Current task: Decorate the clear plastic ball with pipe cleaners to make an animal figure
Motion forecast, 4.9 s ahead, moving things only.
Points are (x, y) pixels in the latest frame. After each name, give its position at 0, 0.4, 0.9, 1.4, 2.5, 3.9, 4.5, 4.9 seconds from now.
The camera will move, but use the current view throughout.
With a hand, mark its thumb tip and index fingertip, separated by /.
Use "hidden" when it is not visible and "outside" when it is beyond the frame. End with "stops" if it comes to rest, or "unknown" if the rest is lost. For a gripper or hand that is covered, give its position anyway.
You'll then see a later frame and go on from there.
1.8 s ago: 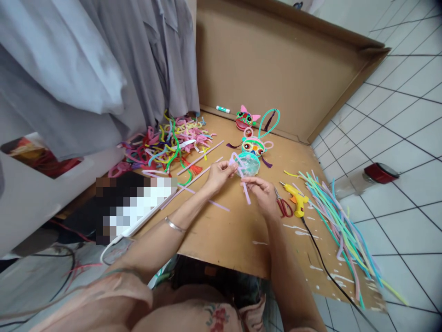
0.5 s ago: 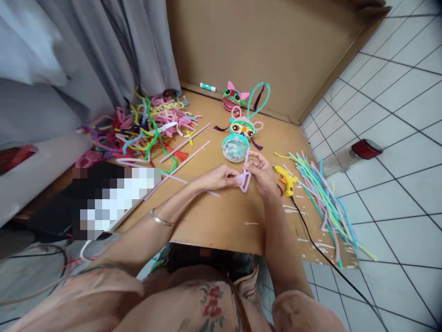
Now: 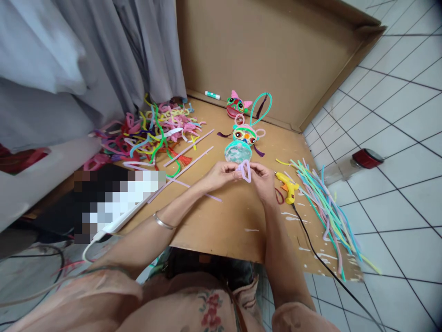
folded lilac pipe cleaner triangle: (245, 171) (242, 164) (242, 162) (243, 163) (239, 164) stops
left hand: (246, 174)/(238, 181) (244, 167)/(238, 173) (241, 163)/(238, 172) (241, 163)/(236, 175) (238, 160)/(235, 167) (245, 166)/(237, 168) (243, 163)/(238, 171) (240, 162)/(234, 170)

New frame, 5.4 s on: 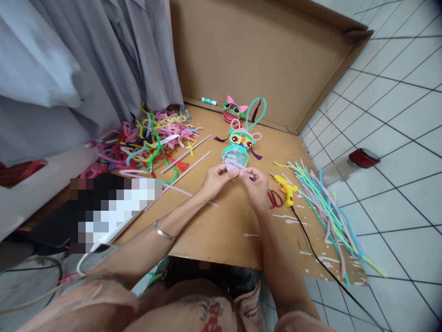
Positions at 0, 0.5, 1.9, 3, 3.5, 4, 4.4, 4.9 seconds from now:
folded lilac pipe cleaner triangle: (233, 169) (229, 164) (235, 176) (236, 171) (229, 162) (224, 161) (226, 167) (229, 168)
left hand: (240, 172)/(235, 176) (236, 165)/(230, 172) (244, 185)/(235, 188) (239, 173)/(233, 180) (235, 166)/(230, 171) (229, 164)/(222, 172) (231, 170)/(227, 173) (230, 170)/(225, 178)
right hand: (240, 172)/(241, 177) (246, 168)/(246, 171) (237, 174)/(241, 170) (240, 174)/(243, 177) (244, 167)/(242, 174) (210, 199)/(213, 194) (218, 191)/(215, 189) (227, 187)/(222, 183)

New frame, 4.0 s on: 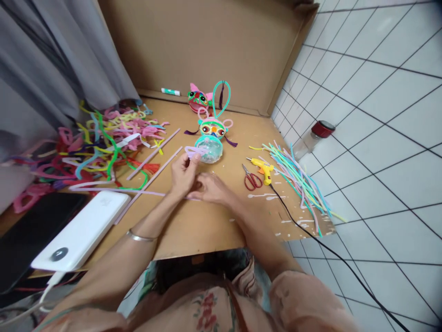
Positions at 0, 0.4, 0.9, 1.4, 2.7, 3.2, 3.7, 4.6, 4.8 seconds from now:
folded lilac pipe cleaner triangle: (194, 152) (199, 158) (202, 159) (199, 157) (198, 153) (194, 153) (189, 154) (190, 150) (192, 153)
long lilac pipe cleaner: hidden hidden hidden hidden hidden (109, 119) (58, 134) (218, 192) (217, 181)
right hand: (189, 194)/(192, 189) (198, 185)/(194, 183) (206, 178)/(200, 176) (202, 180)/(195, 174) (128, 143)/(121, 142) (134, 118)/(131, 121) (145, 139)/(158, 136) (219, 140)/(217, 145) (209, 150)/(215, 150)

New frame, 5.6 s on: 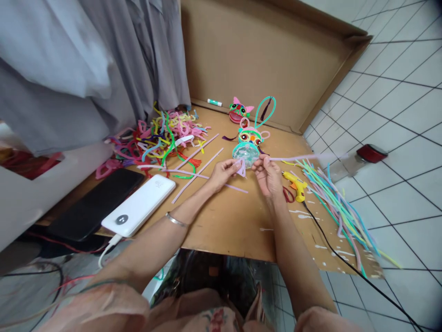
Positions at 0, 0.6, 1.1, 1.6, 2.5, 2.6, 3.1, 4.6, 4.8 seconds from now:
folded lilac pipe cleaner triangle: (241, 168) (241, 171) (243, 173) (243, 174) (245, 177) (244, 177) (246, 178) (242, 162) (240, 161)
long lilac pipe cleaner: (294, 159) (282, 150) (282, 144) (281, 141) (271, 134) (271, 137) (274, 139) hidden hidden
left hand: (243, 165)/(243, 166) (243, 165)/(243, 170) (245, 168)/(245, 172) (245, 169)/(245, 172) (248, 172)/(248, 174) (248, 172)/(246, 176) (251, 174)/(247, 178) (241, 159)/(242, 160) (239, 156)/(239, 158)
right hand: (264, 158)/(261, 158) (256, 159)/(256, 160) (253, 161)/(252, 163) (252, 163)/(252, 162) (248, 164)/(247, 162) (248, 164)/(248, 162) (248, 164)/(248, 162) (245, 168)/(237, 163) (238, 169)/(236, 165)

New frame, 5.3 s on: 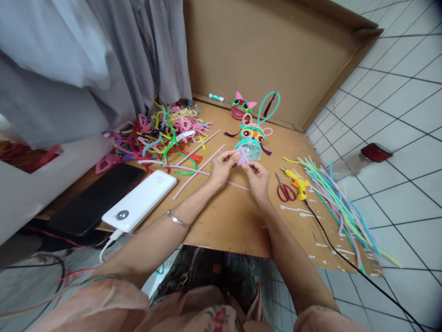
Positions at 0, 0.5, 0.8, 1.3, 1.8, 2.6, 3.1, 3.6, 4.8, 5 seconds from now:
folded lilac pipe cleaner triangle: (243, 158) (244, 158) (242, 156) (243, 157) (240, 158) (244, 160) (232, 150) (233, 152) (248, 176) (250, 176)
long lilac pipe cleaner: hidden hidden hidden hidden hidden hidden (243, 180) (243, 178) (259, 154) (260, 152)
left hand: (242, 154)/(240, 155) (242, 154)/(241, 156) (240, 152)/(240, 153) (242, 153)/(240, 152) (241, 153)/(237, 156) (246, 158)/(241, 155) (235, 148)/(229, 147) (236, 150)/(230, 149) (255, 174)/(252, 172) (257, 173)/(252, 173)
right hand: (242, 163)/(240, 166) (243, 164)/(241, 167) (245, 163)/(245, 170) (244, 165)/(244, 171) (243, 165)/(242, 168) (243, 165)/(243, 172) (240, 167)/(238, 163) (238, 170)/(233, 169) (250, 161)/(251, 164) (251, 160)/(251, 165)

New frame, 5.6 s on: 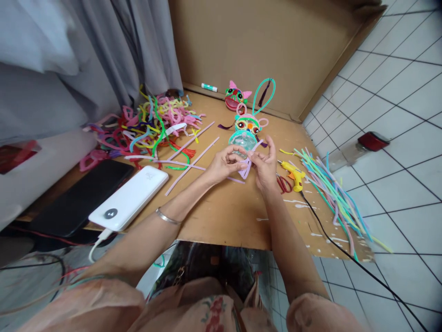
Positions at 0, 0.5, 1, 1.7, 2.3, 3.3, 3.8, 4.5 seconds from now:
folded lilac pipe cleaner triangle: (245, 169) (239, 156) (236, 152) (235, 150) (237, 151) (231, 146) stops
left hand: (250, 167)/(246, 155) (242, 153)/(239, 147) (236, 147)/(232, 145) (236, 144)/(233, 143) (240, 148)/(234, 147) (238, 145)/(230, 145) stops
right hand: (250, 149)/(259, 136) (242, 155)/(238, 155) (239, 159)/(235, 157) (237, 157)/(238, 161) (237, 157)/(240, 161) (245, 151)/(240, 157) (239, 158)/(240, 158) (240, 156)/(241, 154)

